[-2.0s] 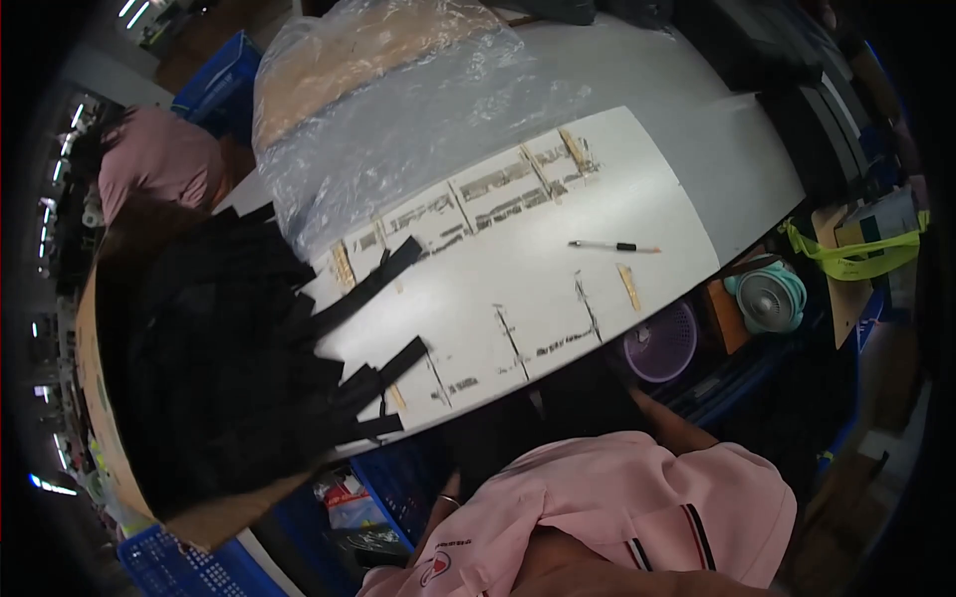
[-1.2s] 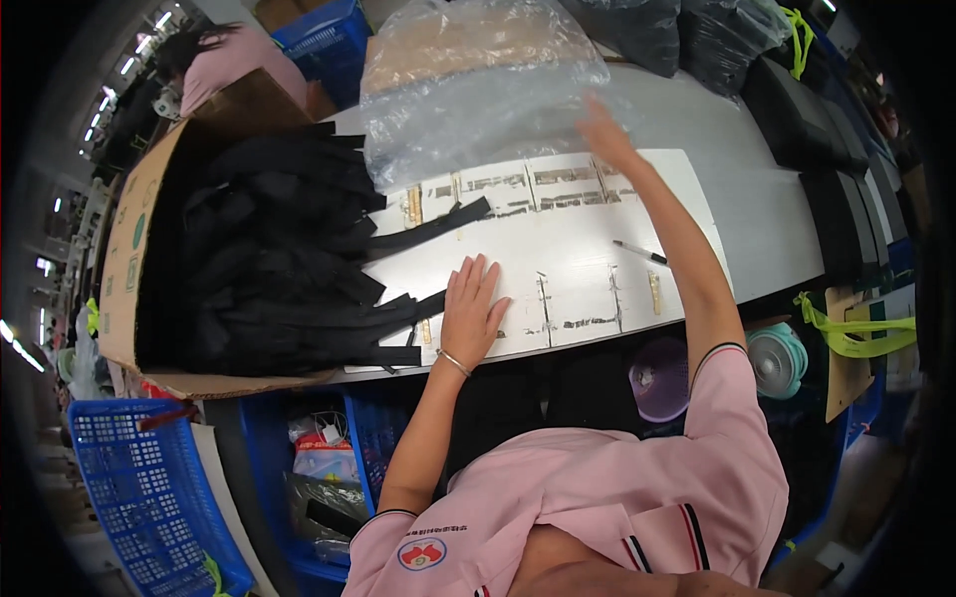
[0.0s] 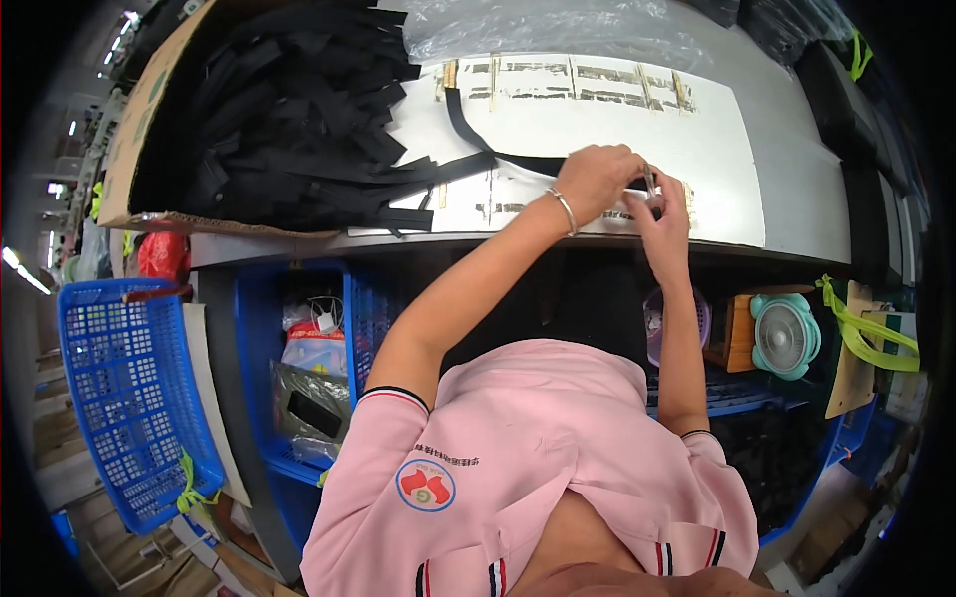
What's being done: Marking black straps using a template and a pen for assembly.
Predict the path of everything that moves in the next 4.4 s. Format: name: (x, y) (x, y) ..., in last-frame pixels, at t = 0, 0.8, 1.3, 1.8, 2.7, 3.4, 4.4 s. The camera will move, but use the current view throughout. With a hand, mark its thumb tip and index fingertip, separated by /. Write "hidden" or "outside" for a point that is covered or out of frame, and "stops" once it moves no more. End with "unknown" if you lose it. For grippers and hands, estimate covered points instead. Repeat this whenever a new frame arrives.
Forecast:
pen with black grip: (650, 182) (714, 240) (718, 241) (687, 208) (708, 213) (579, 162) (547, 179)
black zipper strap: (530, 163) (583, 198) (585, 205) (571, 201) stops
left hand: (635, 175)/(636, 172) (517, 200)/(529, 187) (503, 241)/(501, 199) (484, 243)/(473, 201) (484, 237)/(476, 197) (503, 239)/(488, 196) (507, 240)/(490, 197)
right hand: (626, 198)/(646, 164) (702, 215)/(698, 213) (702, 219)/(700, 216) (677, 210)/(688, 215) (719, 182)/(667, 202) (527, 173)/(530, 166) (507, 185)/(511, 183)

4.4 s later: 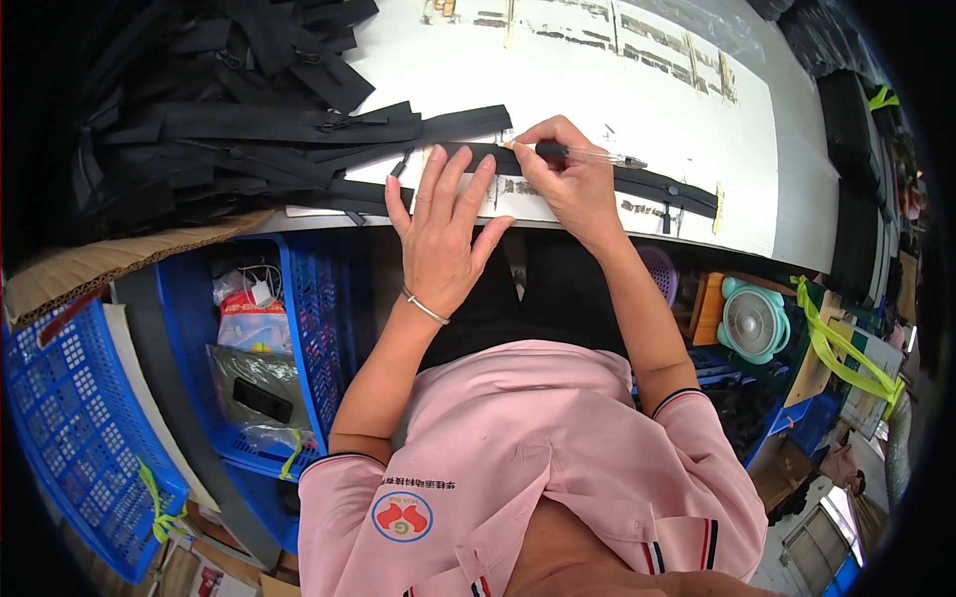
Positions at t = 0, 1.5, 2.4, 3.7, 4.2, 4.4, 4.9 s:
pen with black grip: (575, 154) (666, 174) (643, 173) (709, 190) (711, 192) (733, 203) (693, 162)
black zipper strap: (580, 173) (580, 173) (580, 173) (580, 173) (580, 173) (594, 168) (618, 93)
black zipper strap: (397, 133) (397, 133) (397, 133) (397, 133) (397, 133) (397, 133) (417, 122)
left hand: (505, 221)/(490, 164) (510, 216)/(503, 159) (580, 177)/(585, 169) (658, 192)/(663, 188) (659, 190)/(663, 180) (594, 173)/(615, 147) (484, 113)/(502, 92)
right hand: (517, 151)/(521, 149) (623, 158)/(623, 168) (608, 171)/(612, 176) (684, 177)/(685, 182) (684, 187)/(683, 191) (707, 179)/(698, 181) (676, 136)/(691, 131)

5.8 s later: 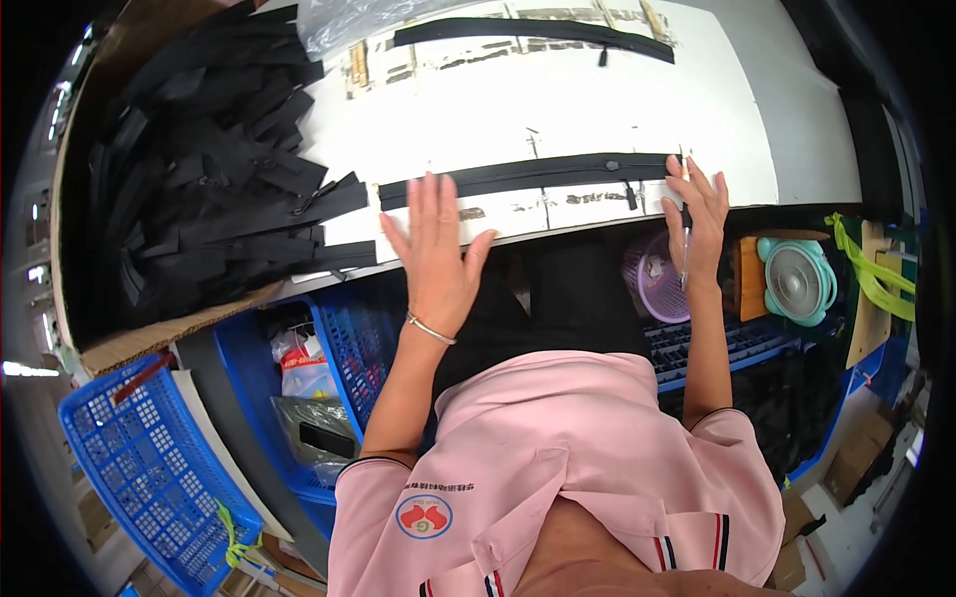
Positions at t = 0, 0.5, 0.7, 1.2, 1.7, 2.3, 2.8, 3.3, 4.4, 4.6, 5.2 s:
pen with black grip: (686, 221) (690, 202) (559, 159) (509, 170) (504, 175) (522, 173) (604, 153) (595, 158) (689, 143) (686, 143) (672, 149)
left hand: (488, 236)/(455, 183) (471, 244)/(430, 196) (473, 241)/(431, 195) unknown
right hand: (666, 198)/(669, 182) (642, 168)/(637, 143) (498, 170)/(490, 160) (456, 187)/(460, 180) (458, 194)/(460, 191) (478, 194)/(479, 194) (557, 158)/(561, 167) (549, 161)/(556, 166) (647, 144)/(648, 150) (642, 144)/(643, 149) (637, 147)/(640, 155)

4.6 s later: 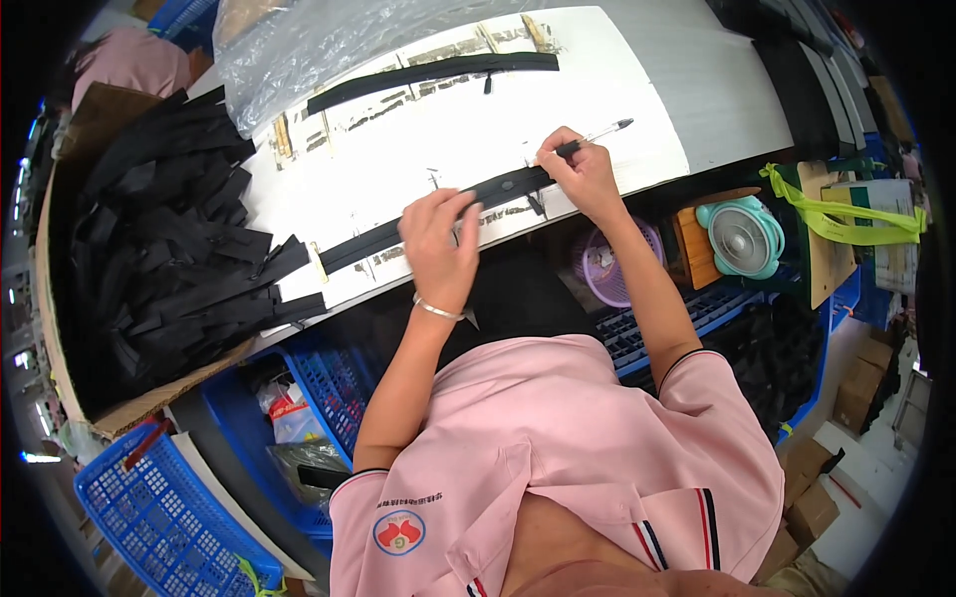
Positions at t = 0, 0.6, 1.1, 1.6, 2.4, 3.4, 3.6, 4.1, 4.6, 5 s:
pen with black grip: (583, 142) (570, 151) (568, 151) (617, 146) (609, 147) (595, 231) (599, 223) (427, 198) (408, 209) (411, 209)
black zipper strap: (451, 207) (451, 207) (451, 207) (435, 156) (431, 141) stops
black zipper strap: (236, 294) (236, 294) (236, 294) (236, 294) (310, 254) (442, 207) stops
left hand: (471, 209)/(467, 198) (520, 186)/(519, 180) (520, 187)/(517, 179) (480, 171)/(476, 136) (372, 219)/(377, 203) (400, 271)/(367, 242) (403, 275)/(372, 247) (407, 271)/(374, 244) (409, 271)/(363, 243) (408, 271)/(362, 243)
right hand: (540, 153)/(543, 158) (536, 158)/(541, 163) (537, 173)/(541, 177) (577, 145)/(575, 149) (562, 135)/(559, 130) (584, 191)/(574, 169) (586, 184)/(576, 164) (384, 216)/(380, 212) (373, 229)/(379, 223) (381, 239)/(391, 236)

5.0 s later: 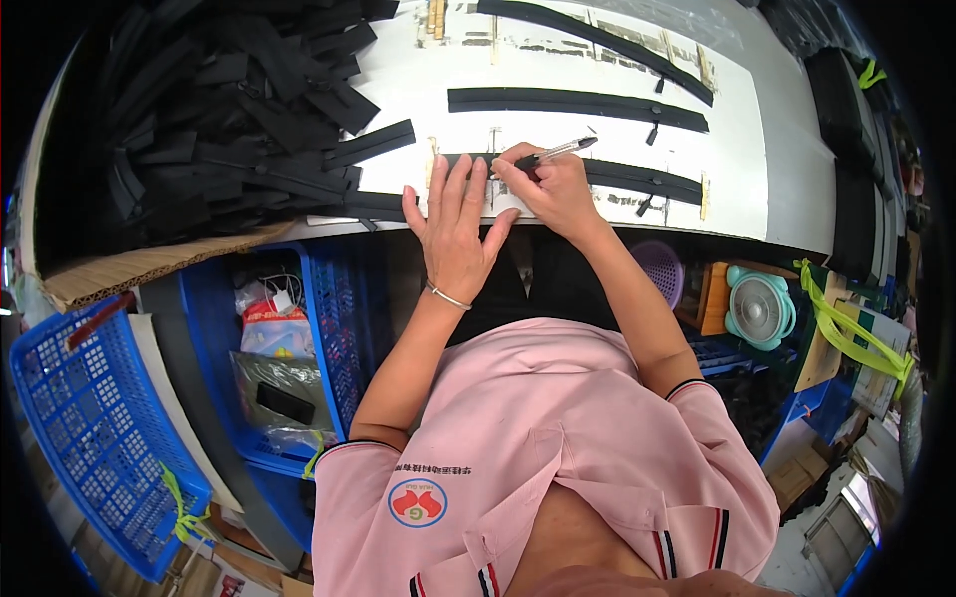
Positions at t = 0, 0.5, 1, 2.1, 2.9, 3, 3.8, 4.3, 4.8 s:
pen with black grip: (544, 155) (652, 162) (644, 158) (720, 179) (690, 173) (702, 178) (727, 203) (724, 191) (724, 190)
black zipper strap: (578, 170) (578, 170) (578, 170) (578, 170) (578, 170) (578, 170) (575, 172) (581, 90) (581, 90)
black zipper strap: (318, 158) (318, 158) (318, 158) (318, 158) (318, 158) (318, 158) (318, 158) (318, 158) (382, 133)
left hand: (511, 213)/(480, 165) (505, 215)/(476, 167) (572, 218)/(569, 166) (563, 206)/(569, 177) (646, 188)/(648, 180) (645, 188)/(649, 182) (631, 205)/(638, 179) (489, 127)/(502, 95) (431, 127)/(425, 119)
right hand: (501, 169)/(507, 171) (602, 147)/(593, 151) (601, 148)/(597, 158) (679, 165)/(668, 172) (668, 163)/(663, 171) (673, 165)/(665, 173) (696, 182)/(686, 187) (696, 171)/(685, 172) (694, 163)/(683, 163)

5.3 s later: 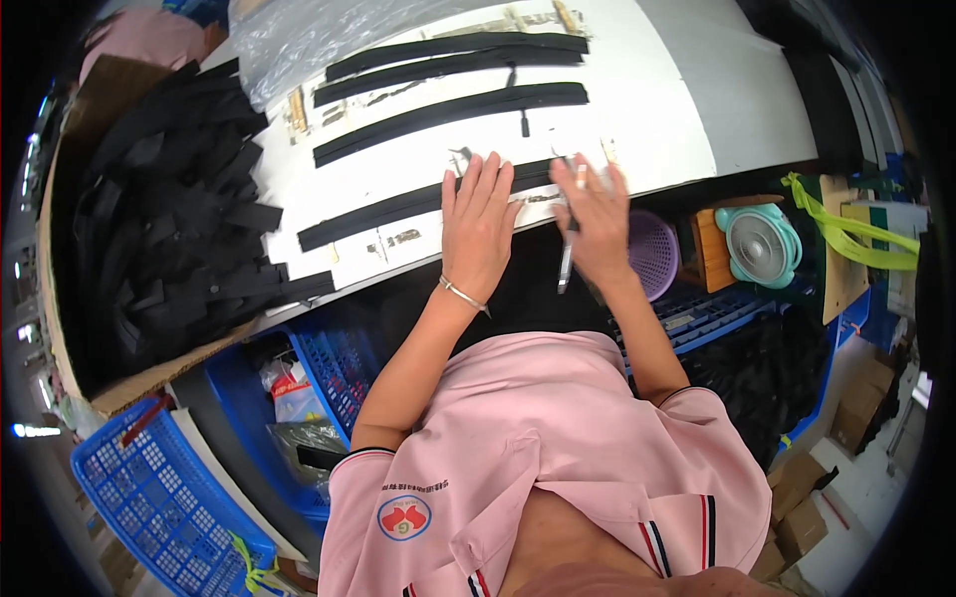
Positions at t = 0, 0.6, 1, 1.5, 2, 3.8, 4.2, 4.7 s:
pen with black grip: (572, 231) (622, 222) (600, 206) (439, 195) (437, 196) (517, 170) (614, 151) (611, 144)
black zipper strap: (433, 197) (461, 197) (453, 200) (460, 196) stops
left hand: (512, 205)/(510, 165) (414, 256)/(374, 220) (417, 254)/(376, 219) (425, 251)/(374, 218) (426, 251)/(376, 218) (477, 244)/(457, 204) (471, 246)/(453, 206) (534, 190)/(536, 174)
right hand: (559, 202)/(558, 167) (608, 187)/(605, 162) (549, 173)/(545, 143) (394, 208)/(396, 202) (395, 212)/(398, 209) (478, 181)/(485, 191) (561, 153)/(550, 166) (568, 142)/(564, 153)

